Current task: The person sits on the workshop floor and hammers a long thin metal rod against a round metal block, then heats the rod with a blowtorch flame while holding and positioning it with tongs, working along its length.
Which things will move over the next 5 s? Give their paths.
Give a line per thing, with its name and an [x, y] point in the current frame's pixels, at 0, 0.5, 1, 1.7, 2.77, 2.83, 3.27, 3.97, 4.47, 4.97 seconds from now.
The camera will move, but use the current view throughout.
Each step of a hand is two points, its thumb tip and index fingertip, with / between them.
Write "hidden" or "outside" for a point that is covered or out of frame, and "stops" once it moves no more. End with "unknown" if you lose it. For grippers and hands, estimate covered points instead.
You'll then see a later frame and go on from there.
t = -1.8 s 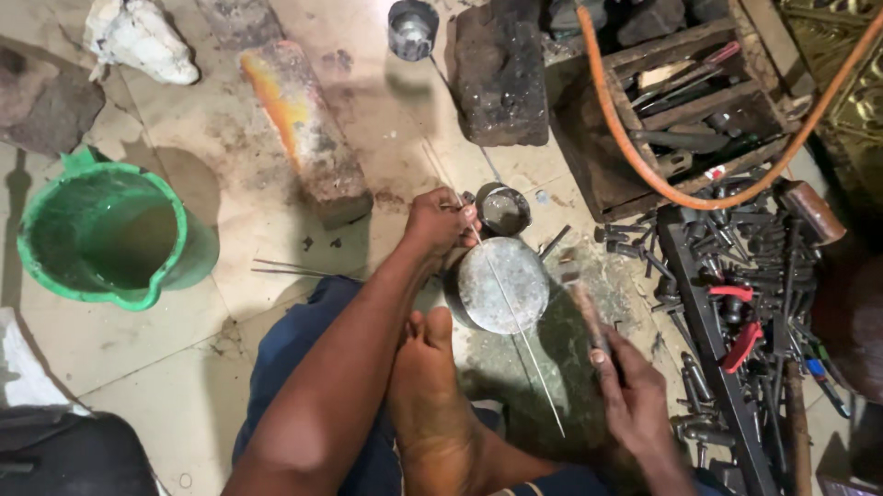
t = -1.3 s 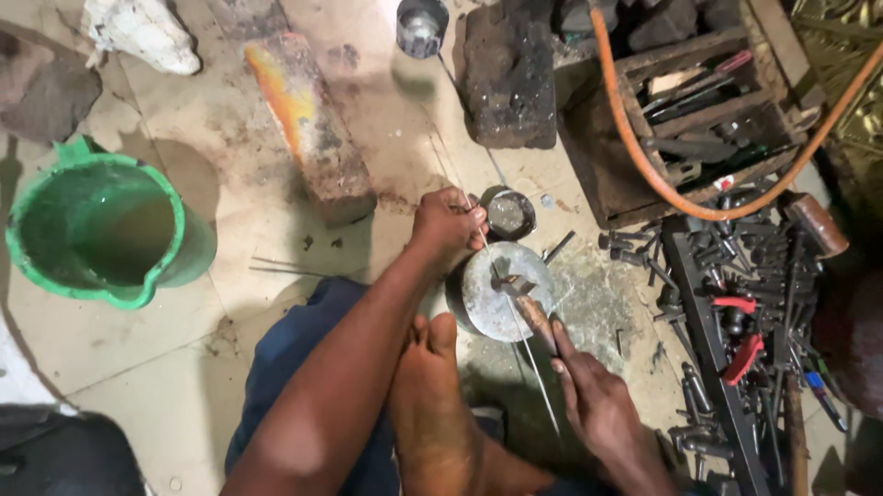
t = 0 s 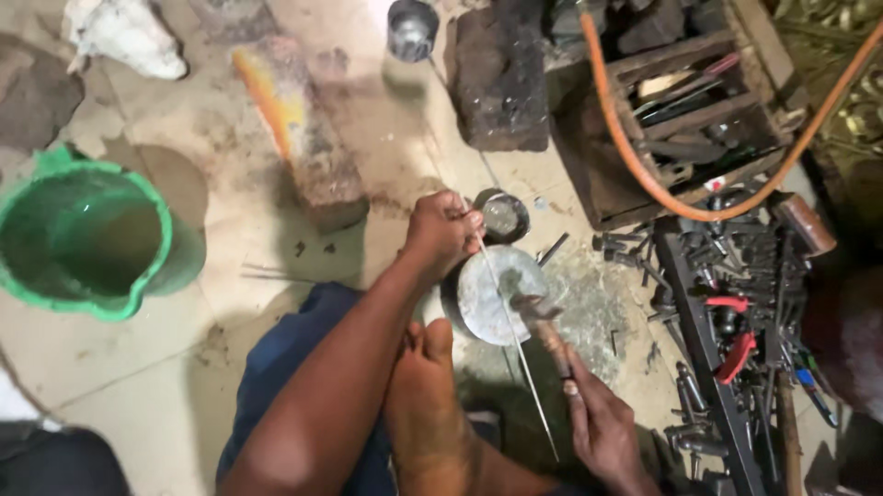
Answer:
long thin metal rod: [497, 282] [491, 274] [490, 266] [503, 316] [504, 299] [515, 316] [602, 370] outside outside outside
small wooden-handled hammer: [556, 351] [608, 341] [587, 363] stops
left hand: [480, 215]/[469, 219] [483, 214]/[471, 218] [487, 216]/[475, 220] [464, 193]/[464, 204] [461, 192]/[463, 200] [465, 192]/[468, 200] [614, 297]/[616, 308] outside outside outside
right hand: [570, 382]/[572, 345] [613, 370]/[616, 336] [560, 375]/[560, 352] [559, 409]/[546, 411] [560, 411]/[549, 407] [564, 419]/[552, 414] [622, 480]/[598, 443] outside outside outside

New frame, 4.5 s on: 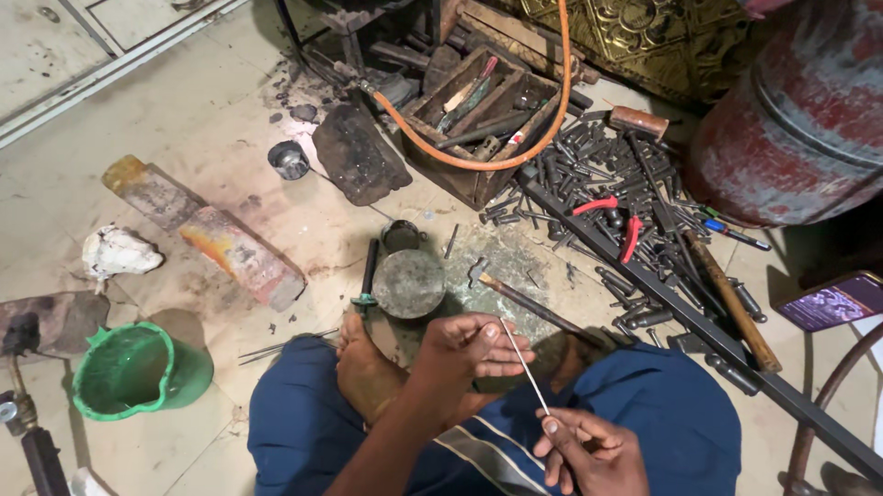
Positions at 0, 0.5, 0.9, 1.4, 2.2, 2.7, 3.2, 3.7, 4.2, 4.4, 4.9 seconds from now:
long thin metal rod: [521, 358] [517, 370] [505, 367] [498, 376] [497, 372] [494, 335] [491, 315] [454, 288] [380, 262] [361, 249] [378, 252]
small wooden-handled hammer: [533, 306] [533, 306] [533, 306] [533, 306] [533, 306] [533, 306] [533, 306] [533, 306] [533, 306] [529, 294] [519, 269]
left hand: [497, 327]/[512, 331] [500, 324]/[507, 342] [486, 321]/[494, 338] [481, 331]/[486, 343] [474, 327]/[479, 341] [437, 275]/[454, 282] [490, 310]/[493, 301] [454, 295]/[456, 277] [376, 254]/[372, 250] [353, 235]/[351, 236] [359, 231]/[356, 231]
right hand: [551, 425]/[542, 417] [538, 420]/[524, 401] [520, 407]/[509, 396] [514, 415]/[503, 405] [518, 422]/[505, 410] [565, 438]/[550, 432] [558, 434]/[542, 425] [583, 426]/[569, 425] [537, 339]/[539, 329] [533, 308]/[536, 275] [507, 285]/[501, 260]

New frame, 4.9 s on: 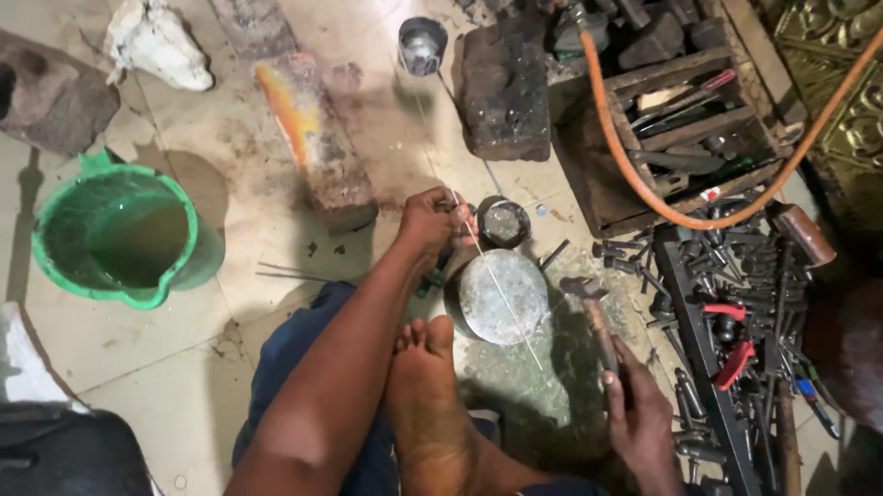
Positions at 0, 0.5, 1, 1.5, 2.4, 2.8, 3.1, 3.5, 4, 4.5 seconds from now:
long thin metal rod: [476, 245] [467, 225] [463, 221] [455, 204] [473, 226] [472, 223] [477, 225] [451, 189] [437, 170] [442, 173]
small wooden-handled hammer: [604, 342] [566, 338] [554, 351] [579, 367] [566, 346] [543, 340] [573, 343] [563, 346] [565, 362] [586, 354]
left hand: [468, 207]/[465, 205] [467, 209]/[464, 207] [462, 205]/[459, 206] [461, 201]/[461, 202] [473, 218]/[472, 215] [474, 217]/[473, 215] [480, 218]/[480, 219] [461, 193]/[461, 194] [441, 155]/[442, 160] [445, 162]/[445, 164]
right hand: [609, 378]/[617, 344] [573, 384]/[577, 343] [569, 400]/[568, 359] [593, 407]/[597, 368] [573, 386]/[579, 348] [565, 383]/[569, 344] [588, 386]/[593, 346] [576, 389]/[580, 350] [585, 400]/[586, 360] [591, 386]/[602, 354]

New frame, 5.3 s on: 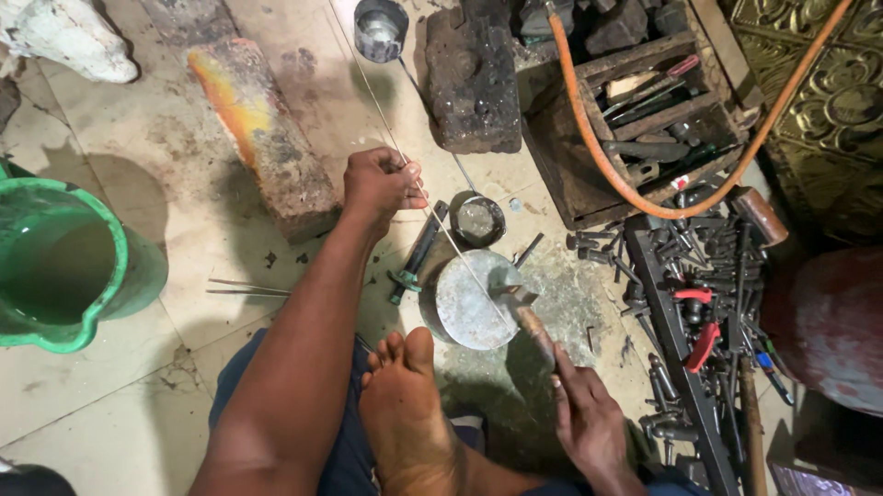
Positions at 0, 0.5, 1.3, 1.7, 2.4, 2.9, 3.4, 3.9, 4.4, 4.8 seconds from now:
long thin metal rod: [407, 165] [411, 171] [409, 168] [421, 171] [529, 347] [518, 392] [506, 406] [501, 407] [553, 369] outside
small wooden-handled hammer: [545, 347] [534, 341] [545, 365] [598, 377] [602, 408] stops
left hand: [418, 166]/[412, 170] [428, 175]/[426, 178] [416, 165]/[413, 168] [427, 173]/[426, 175] [553, 354]/[553, 360] [531, 376]/[529, 395] [515, 370]/[513, 385] [509, 368]/[503, 386] [612, 427]/[609, 404] outside
right hand: [568, 387]/[571, 346] [553, 380]/[552, 340] [567, 402]/[567, 365] [612, 408]/[614, 379] outside outside outside outside outside outside

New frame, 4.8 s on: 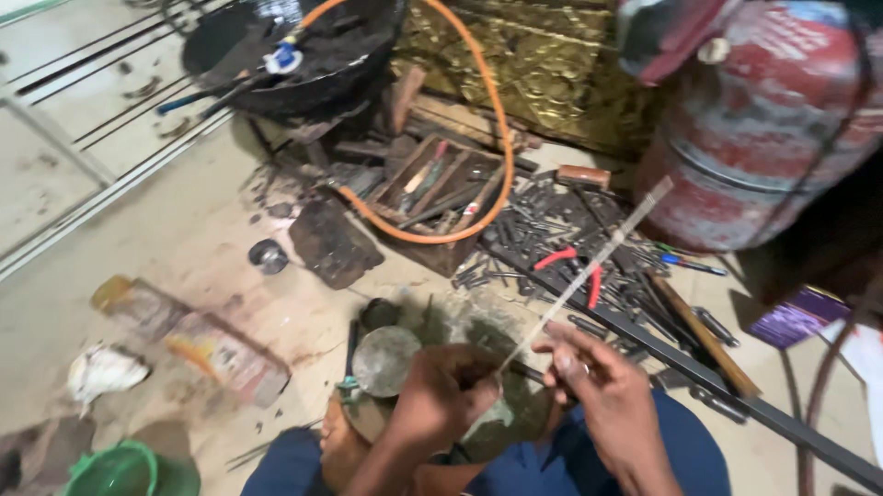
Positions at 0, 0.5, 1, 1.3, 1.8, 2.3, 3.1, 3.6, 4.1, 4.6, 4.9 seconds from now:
long thin metal rod: [563, 299] [595, 364] [581, 377] [575, 393] [541, 433] [568, 411] [553, 411] [552, 411] [492, 359] [434, 350] [444, 348]
small wooden-handled hammer: [524, 369] [524, 369] [524, 369] [524, 369] [524, 369] [524, 369] [524, 369] [524, 369] [524, 369] [520, 354] [501, 363]
left hand: [493, 382]/[498, 369] [532, 428]/[549, 417] [523, 441]/[538, 434] [515, 454]/[526, 450] [497, 476]/[505, 476] [330, 428]/[319, 406] [365, 421]/[371, 404] [358, 421]/[364, 403] [311, 374]/[315, 376] [335, 354]/[335, 358] [335, 351]/[336, 354]
right hand: [563, 363]/[552, 346] [573, 379]/[567, 381] [558, 394]/[553, 401] [552, 408]/[546, 415] [532, 433]/[528, 434] [612, 409]/[605, 406] [642, 414]/[632, 410] [648, 414]/[638, 408] [556, 362]/[545, 358] [528, 357]/[536, 354] [521, 365]/[510, 349]

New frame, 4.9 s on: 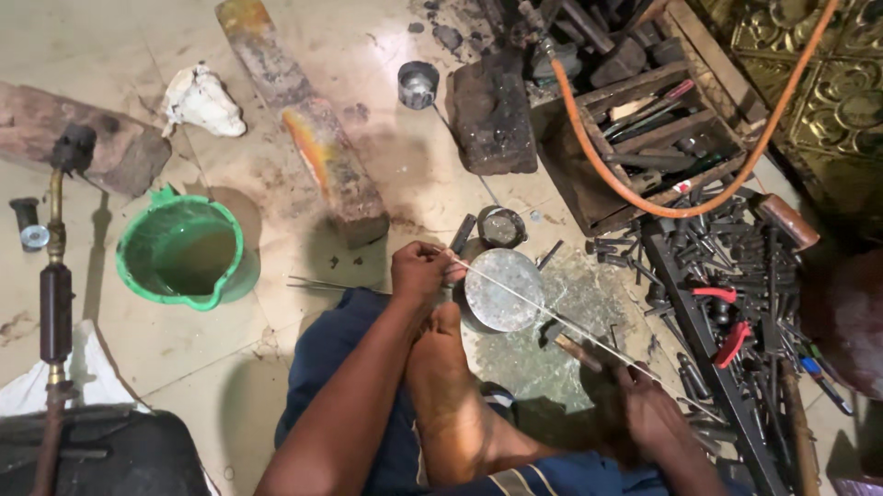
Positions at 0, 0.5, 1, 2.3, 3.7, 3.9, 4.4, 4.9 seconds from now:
long thin metal rod: [566, 324] [561, 316] [565, 313] [563, 308] [556, 278] [558, 268] [682, 365] [657, 355]
small wooden-handled hammer: [596, 366] [555, 330] [531, 317] [555, 332] [564, 393] [619, 397] [637, 390] [637, 390]
left hand: [449, 249]/[447, 252] [449, 250]/[445, 252] [450, 251]/[443, 253] [446, 254]/[441, 251] [432, 245]/[430, 246] [424, 248]/[426, 247] [461, 312]/[466, 310] [430, 378]/[429, 364]
right hand: [624, 388]/[614, 359] [561, 368]/[572, 329] [543, 362]/[549, 322] [554, 363]/[565, 327] [589, 427]/[577, 386] [638, 433]/[628, 399] [695, 411]/[691, 379] [643, 365]/[630, 353]

